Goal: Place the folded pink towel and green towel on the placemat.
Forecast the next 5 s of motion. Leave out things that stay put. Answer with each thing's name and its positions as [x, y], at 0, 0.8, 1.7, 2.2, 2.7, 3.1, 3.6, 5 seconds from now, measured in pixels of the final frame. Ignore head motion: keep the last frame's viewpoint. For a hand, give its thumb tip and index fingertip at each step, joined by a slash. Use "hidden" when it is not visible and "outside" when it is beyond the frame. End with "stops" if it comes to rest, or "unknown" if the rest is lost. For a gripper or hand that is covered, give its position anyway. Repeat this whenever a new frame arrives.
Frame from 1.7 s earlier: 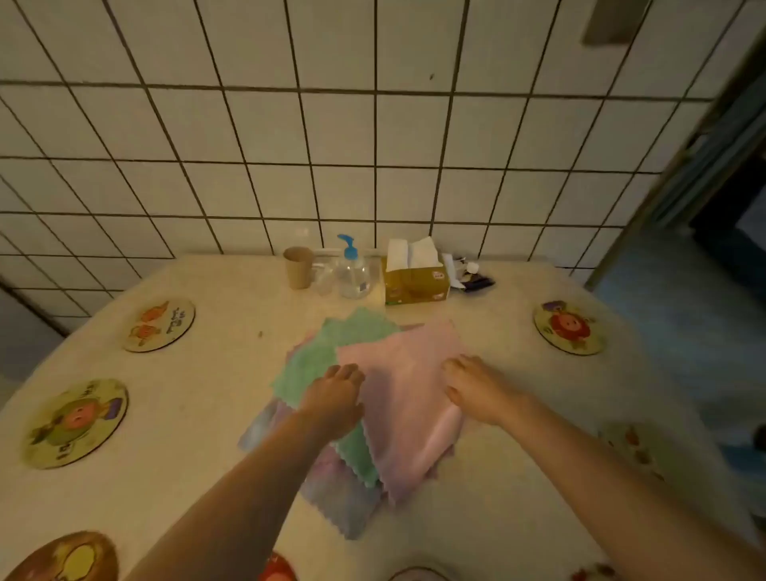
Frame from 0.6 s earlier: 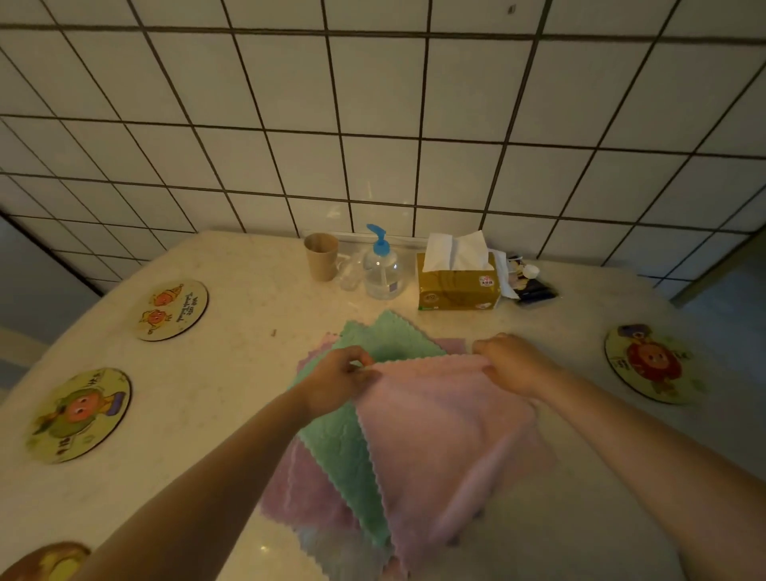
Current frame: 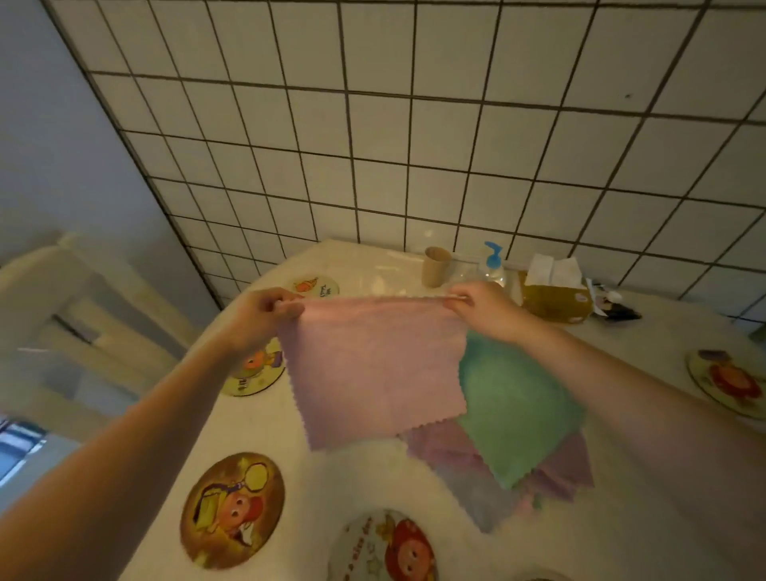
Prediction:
pink and green two-sided towel: [376, 365] [286, 481] [298, 445] [299, 442] [289, 435] [297, 440] [294, 440] [265, 475]
left hand: [301, 307]/[303, 315] [179, 572]/[198, 571] [234, 406]/[234, 412] [238, 402]/[237, 408] [277, 466]/[289, 436] [254, 507]/[266, 467] [241, 489]/[248, 480] [247, 473]/[230, 510]
right hand: [443, 302]/[445, 314] [364, 565]/[335, 545] [366, 416]/[363, 418] [368, 409]/[370, 416] [347, 453]/[347, 419] [357, 502]/[332, 464] [356, 511]/[334, 470] [304, 473]/[309, 482]

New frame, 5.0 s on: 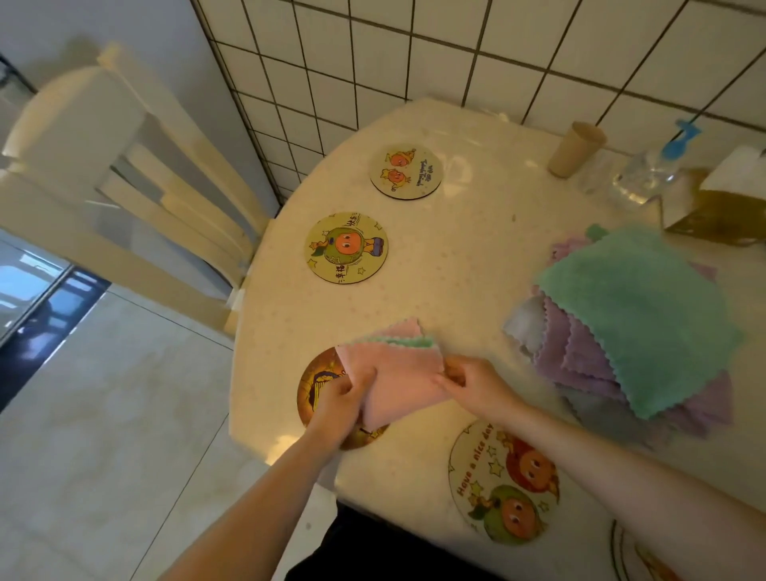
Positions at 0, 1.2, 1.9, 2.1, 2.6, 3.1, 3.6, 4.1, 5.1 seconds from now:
pink and green two-sided towel: [394, 375] [391, 372] [380, 323] [380, 277] [399, 155] [410, 163] stops
pink and green two-sided towel: [640, 314] [640, 314] [640, 314] [640, 314] [640, 314] [640, 314] [640, 314] [640, 314] [632, 262]
left hand: [373, 370]/[359, 404] [377, 391]/[353, 391] [358, 348]/[349, 341] [352, 286]/[352, 279] [373, 135]/[367, 137] [394, 167]/[392, 150] [412, 205]/[420, 185] [533, 344]/[549, 320] [621, 263]/[611, 257]
right hand: [432, 377]/[442, 388] [407, 329]/[386, 304] [410, 299]/[400, 282] [403, 262]/[402, 254] [434, 154]/[435, 156] [442, 171]/[446, 167] [490, 232]/[490, 219] [602, 379]/[621, 365] outside

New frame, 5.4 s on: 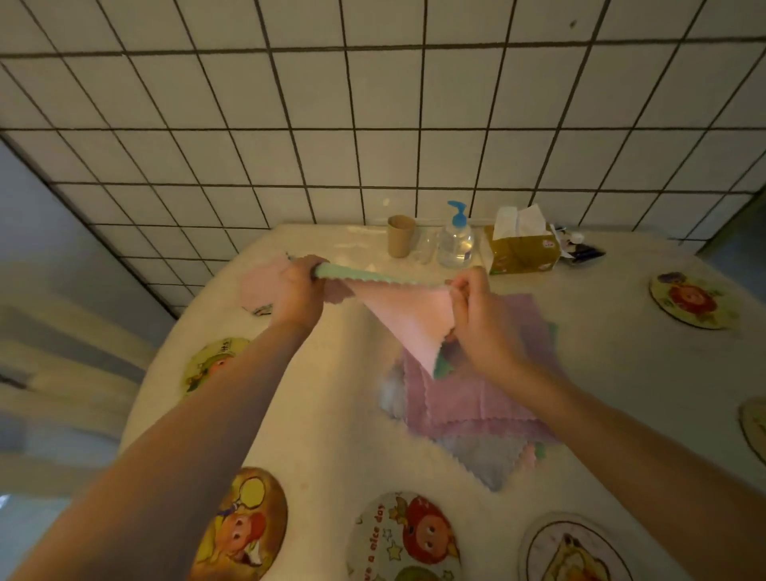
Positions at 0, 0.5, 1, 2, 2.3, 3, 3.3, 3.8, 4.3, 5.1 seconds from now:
pink and green two-sided towel: [401, 302] [268, 377] [288, 475] [297, 456] [298, 453] [295, 441] [296, 443] [297, 438] [270, 489] [261, 509]
left hand: [319, 277]/[329, 267] [170, 438]/[180, 414] outside [196, 423]/[193, 434] [196, 415]/[194, 424] [252, 509]/[262, 467] [202, 510]/[221, 480] [203, 517]/[213, 485] [162, 514]/[181, 477] outside/[216, 559]
right hand: [456, 286]/[457, 288] [314, 404]/[323, 406] [341, 562]/[343, 572] [335, 391]/[337, 389] [337, 388]/[339, 385] [319, 499]/[290, 463] [366, 508]/[314, 469] [345, 500]/[312, 471] outside [288, 534]/[244, 532]

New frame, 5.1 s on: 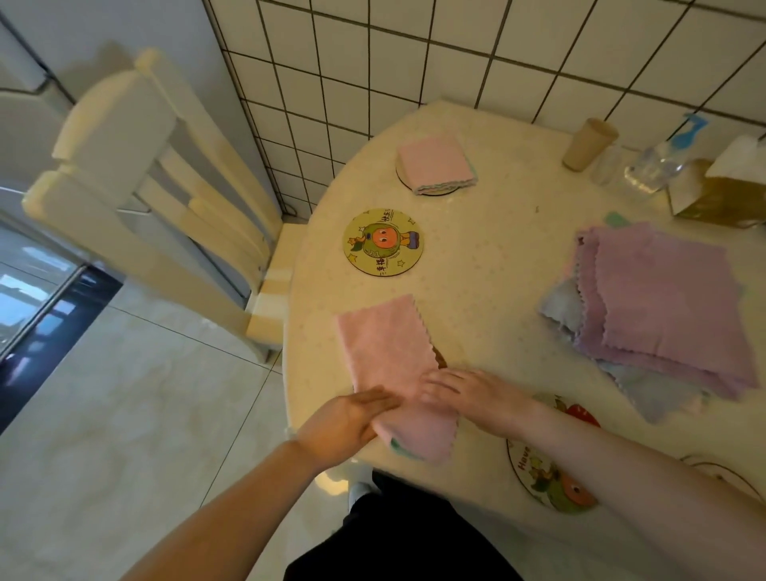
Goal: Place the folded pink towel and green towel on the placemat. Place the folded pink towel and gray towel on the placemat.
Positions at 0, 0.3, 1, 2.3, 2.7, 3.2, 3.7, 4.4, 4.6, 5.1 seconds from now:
pink and green two-sided towel: [397, 374] [388, 347] [387, 343] [382, 328] [382, 258] [388, 243] [395, 242] [388, 239] stops
mauve-pink and gray two-sided towel: [670, 304] [670, 304] [670, 304] [670, 304] [670, 304] [670, 304] [670, 304] [670, 304] [670, 304] [667, 283]
left hand: [389, 421]/[400, 401] [359, 328]/[367, 355] [366, 336]/[354, 342] [360, 329]/[352, 335] [346, 237]/[343, 237] [353, 219]/[352, 209] [369, 222]/[374, 210] [592, 332]/[595, 322] [634, 356]/[642, 340] [651, 325]/[643, 310]
right hand: [461, 401]/[420, 387] [420, 346]/[422, 351] [400, 299]/[414, 306] [405, 298]/[398, 285] [421, 250]/[416, 250] [427, 254]/[426, 248] [463, 276]/[464, 273] [673, 355]/[673, 351] [692, 368]/[695, 354] [713, 323]/[714, 329]

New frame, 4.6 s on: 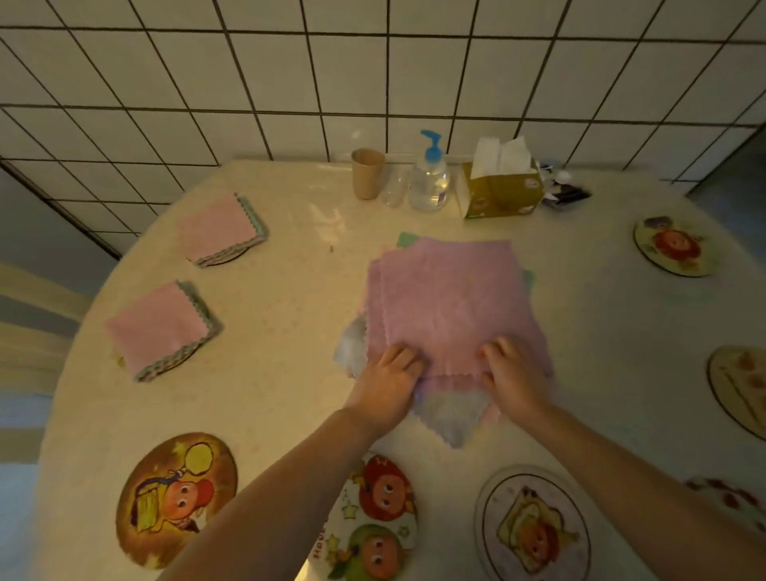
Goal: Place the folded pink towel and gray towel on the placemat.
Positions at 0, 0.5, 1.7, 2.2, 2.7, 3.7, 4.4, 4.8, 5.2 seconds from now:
mauve-pink and gray two-sided towel: [455, 309] [452, 294] [233, 431] [237, 512] [258, 472] [258, 466] [253, 463] [252, 461] [257, 490]
left hand: [412, 387]/[423, 365] [432, 345]/[429, 330] [102, 551]/[117, 528] outside [137, 456]/[140, 470] [225, 556]/[243, 510] [169, 572]/[166, 532] [257, 565]/[252, 530] [293, 572]/[305, 535]
right hand: [484, 376]/[485, 360] [481, 328]/[488, 332] [292, 479]/[304, 475] [301, 563]/[312, 561] [326, 428]/[319, 426] [313, 558]/[287, 523] [322, 543]/[304, 519] [337, 533]/[310, 515] [295, 567]/[301, 560]

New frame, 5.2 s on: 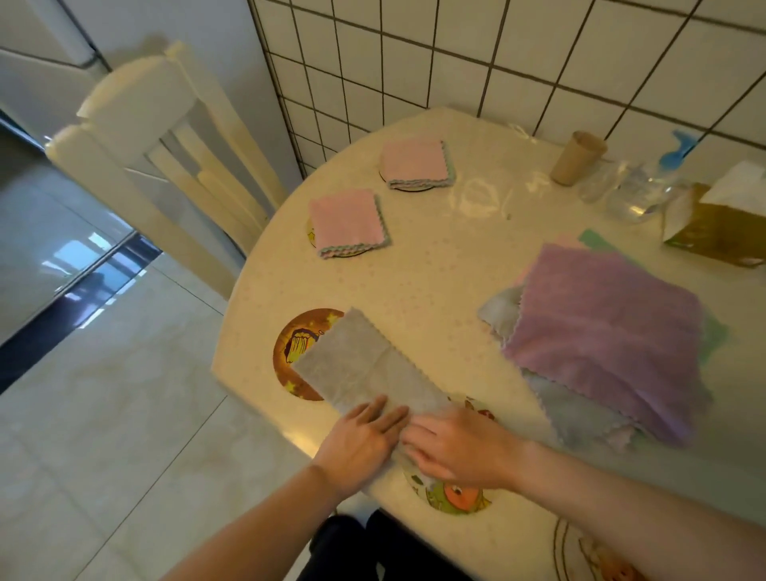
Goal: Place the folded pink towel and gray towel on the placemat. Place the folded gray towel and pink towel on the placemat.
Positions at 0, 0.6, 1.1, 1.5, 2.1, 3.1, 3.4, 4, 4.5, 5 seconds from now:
mauve-pink and gray two-sided towel: [377, 381] [358, 389] [361, 379] [361, 376] [366, 382] [322, 353] stops
mauve-pink and gray two-sided towel: [610, 335] [610, 335] [610, 335] [610, 335] [610, 335] [610, 335] [610, 335] [610, 335] [610, 335] [616, 315]
left hand: [392, 455]/[403, 436] [343, 409]/[347, 427] [331, 388]/[335, 396] [347, 397]/[330, 402] [351, 406]/[339, 404] [293, 384]/[280, 388] [287, 358]/[276, 330] [428, 370]/[440, 355] [568, 415]/[584, 386] [588, 368]/[590, 355]
right hand: [411, 447]/[412, 447] [401, 398]/[399, 402] [400, 369]/[405, 380] [378, 334]/[378, 321] [366, 345]/[374, 333] [341, 311]/[352, 304] [358, 306]/[367, 298] [522, 367]/[521, 362] [626, 436]/[635, 426] [664, 374]/[680, 387]

